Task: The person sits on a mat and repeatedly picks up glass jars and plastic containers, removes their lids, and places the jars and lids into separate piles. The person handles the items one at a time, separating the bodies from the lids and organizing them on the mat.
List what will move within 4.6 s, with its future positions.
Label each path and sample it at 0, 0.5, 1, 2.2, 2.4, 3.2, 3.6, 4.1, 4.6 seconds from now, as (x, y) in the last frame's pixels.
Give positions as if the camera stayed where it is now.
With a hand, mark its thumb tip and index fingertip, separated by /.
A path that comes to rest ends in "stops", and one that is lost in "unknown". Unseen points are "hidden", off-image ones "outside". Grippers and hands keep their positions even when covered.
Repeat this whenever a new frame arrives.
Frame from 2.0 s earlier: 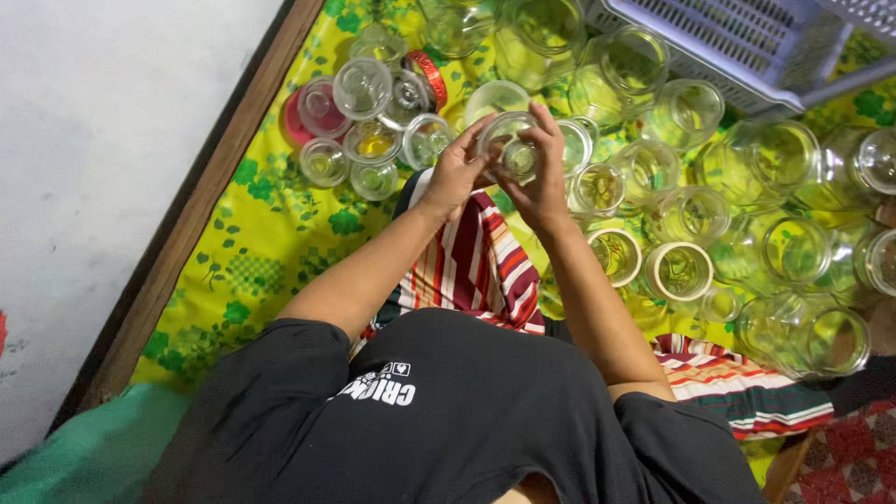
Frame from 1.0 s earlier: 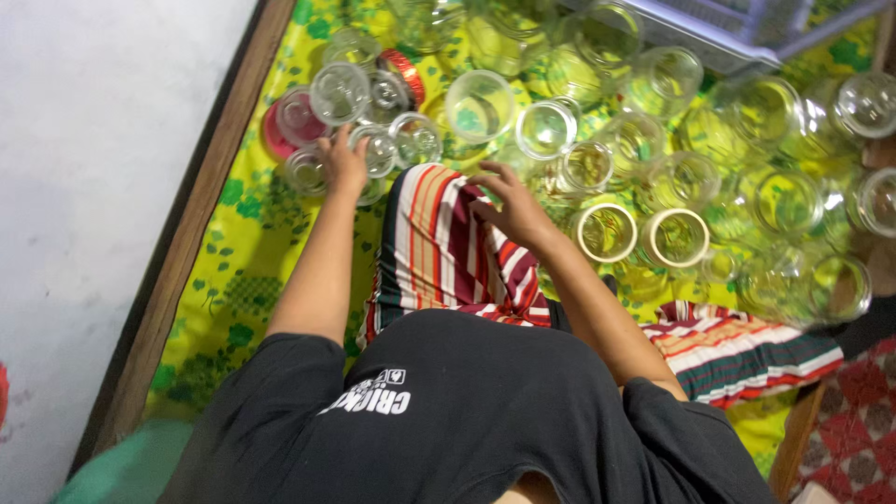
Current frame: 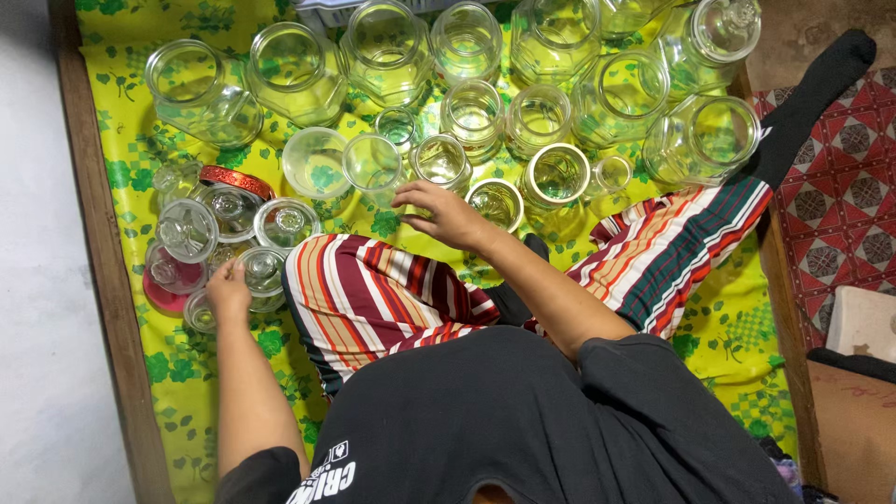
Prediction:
small clear glass lid with knob: (262, 270) (278, 257) (269, 248) stops
clear glass lid with plastic seal: (727, 27) (727, 27) (727, 27) (780, 18) (806, 15) (366, 213) (225, 259) (242, 262) (226, 266)
left hand: (245, 261)/(236, 257) (265, 237)/(258, 234) (347, 195)/(319, 170) (548, 243)/(554, 193) (543, 243)/(548, 192) (355, 227)/(356, 203) (216, 276)/(218, 264) (238, 273)/(233, 276) (219, 261)/(211, 278)
right hand: (403, 224)/(394, 208) (406, 233)/(397, 217) (534, 128)/(537, 113) outside/(815, 12) (862, 21)/(835, 6) (386, 241)/(368, 193) (390, 229)/(379, 200) (403, 223)/(396, 201) (432, 208)/(425, 189)

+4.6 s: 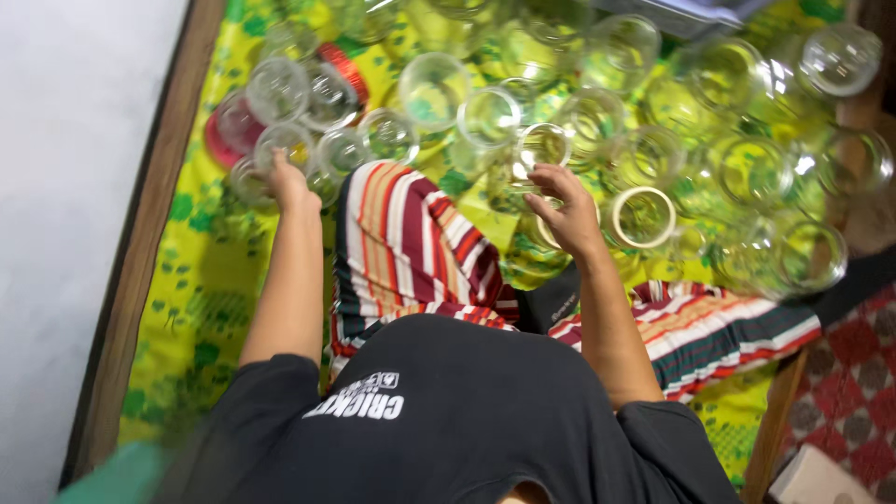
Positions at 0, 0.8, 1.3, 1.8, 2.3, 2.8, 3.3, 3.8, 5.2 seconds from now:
clear glass lid with plastic seal: (286, 153) (293, 112) stops
clear glass lid with plastic seal: (840, 59) (823, 83) (846, 83) (801, 88) (495, 145) (261, 201) (278, 229) (280, 218) (297, 191)
left hand: (281, 145)/(262, 157) (553, 142)/(540, 88) (554, 142)/(537, 90) (540, 134)/(524, 92) (463, 159)/(472, 138) (240, 238)/(245, 220) (259, 247)/(270, 242) (258, 208)/(275, 215) (483, 209)/(463, 187)
right hand: (530, 197)/(533, 176) (829, 76)/outside (881, 50)/outside (844, 100)/(809, 66) (469, 172)/(495, 128) (444, 183)/(446, 148) (490, 176)/(499, 143) (609, 187)/(621, 168) (621, 200)/(626, 202)

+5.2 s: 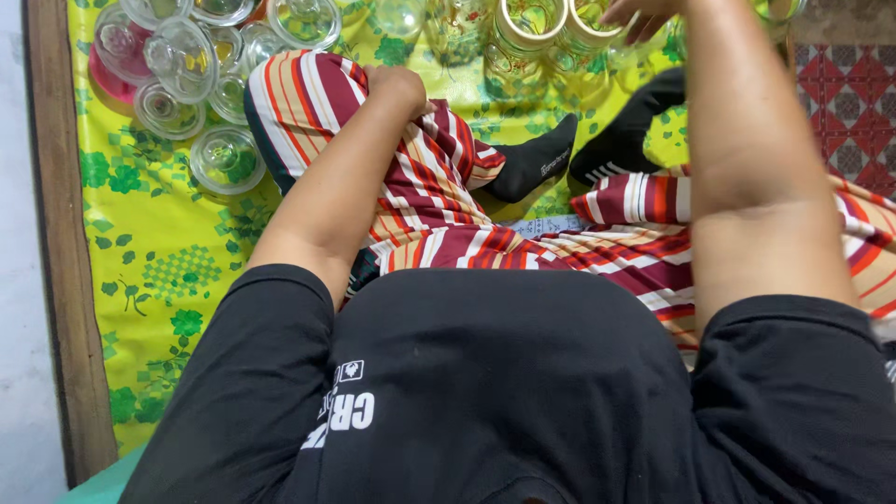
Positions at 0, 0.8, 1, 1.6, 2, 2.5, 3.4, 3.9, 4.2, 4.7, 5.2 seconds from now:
left hand: (440, 112)/(410, 95) (596, 210)/(584, 199) (538, 110)/(535, 95) outside outside outside outside outside (231, 32)/(168, 4) outside outside
right hand: (592, 47)/(599, 49) (629, 29)/(631, 22) (625, 28)/(628, 17) outside outside outside outside outside (405, 28)/(391, 16) (310, 29)/(305, 27) (317, 20)/(313, 21)

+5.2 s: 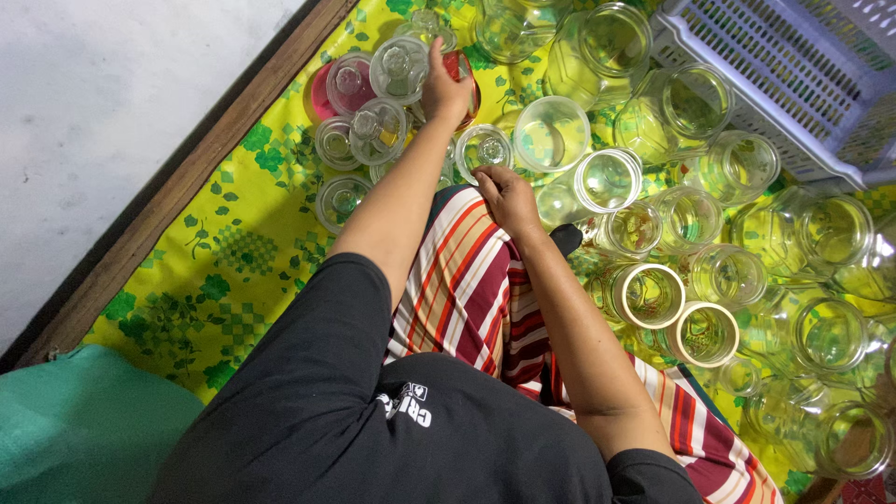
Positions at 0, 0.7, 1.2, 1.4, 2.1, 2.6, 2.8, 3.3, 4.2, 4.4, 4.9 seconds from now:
red-rimmed screw lid: (456, 77) (632, 225) (708, 299) (665, 284) (667, 286) (658, 293) (655, 294) (648, 286) (646, 292) (642, 294) (640, 297)
glass jar with cream threaded rim: (647, 297) (647, 297) (647, 297) (669, 296) (656, 291) (636, 293) (632, 295) (643, 293) (640, 299) stops
left hand: (465, 81)/(434, 40) (599, 203)/(625, 164) (649, 234)/(638, 230) (631, 250)/(623, 247) (617, 257)/(614, 250) (598, 245)/(602, 252) (581, 282)/(599, 248) (595, 308)/(623, 243) (589, 299)/(619, 244) stops
right hand: (481, 177)/(477, 173) (571, 266)/(623, 184) (646, 322)/(703, 257) (625, 318)/(657, 253) (610, 308)/(652, 248) (612, 322)/(630, 252) (619, 333)/(621, 262) (618, 316)/(630, 247) (600, 308)/(642, 249) (605, 306)/(648, 245) (597, 324)/(625, 253)

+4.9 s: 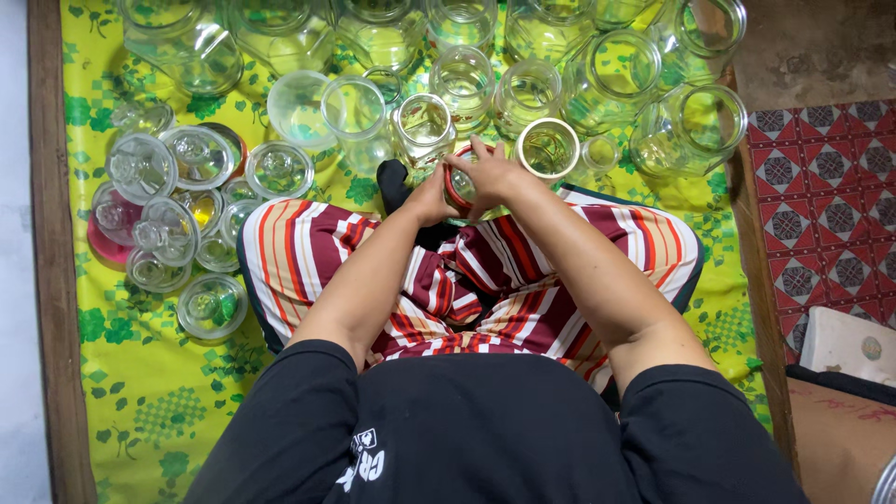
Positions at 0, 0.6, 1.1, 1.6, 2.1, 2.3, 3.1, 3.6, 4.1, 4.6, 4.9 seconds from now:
right hand: (475, 226)/(447, 156) (464, 218)/(462, 143) (446, 197)/(480, 133) (459, 221)/(451, 149) (473, 226)/(445, 160) (453, 216)/(465, 139) (449, 210)/(466, 138) (453, 213)/(467, 142) (469, 228)/(438, 163) stops

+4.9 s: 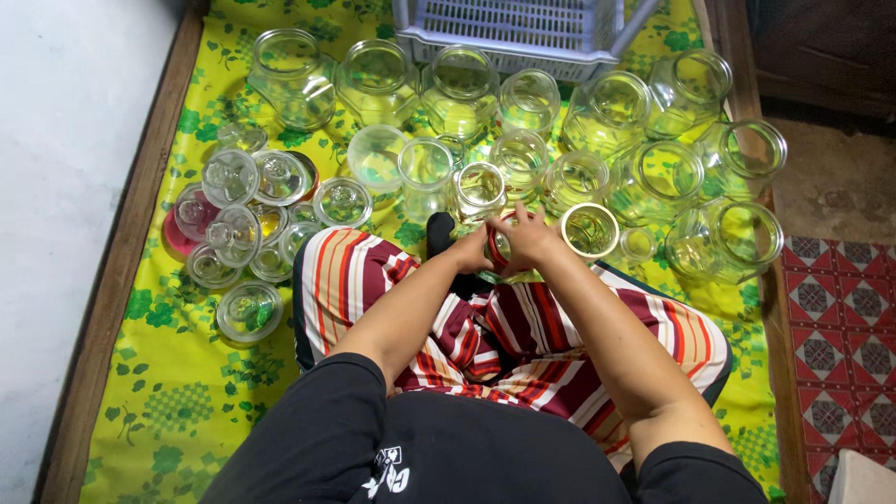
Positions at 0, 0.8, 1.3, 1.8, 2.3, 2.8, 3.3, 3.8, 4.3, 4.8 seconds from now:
red-rimmed screw lid: (301, 174) (301, 174) (301, 174) (306, 167) (312, 161) (329, 148) (324, 111) (593, 148) (626, 201) (602, 211)
left hand: (502, 270)/(496, 215) (512, 271)/(510, 214) (388, 168)/(388, 168) (322, 162)/(314, 162) (323, 172)/(320, 168) (335, 151)/(329, 151) (308, 122)/(312, 118) (562, 176)/(573, 163) (607, 185)/(612, 196) (588, 189)/(580, 199)
right hand: (506, 282)/(492, 218) (497, 258)/(531, 199) (495, 248)/(530, 195) (499, 253)/(532, 201) (495, 251)/(530, 197) (495, 253)/(529, 201) (490, 248)/(526, 197) (622, 160)/(614, 119) (611, 198)/(632, 165) (579, 230)/(600, 177)

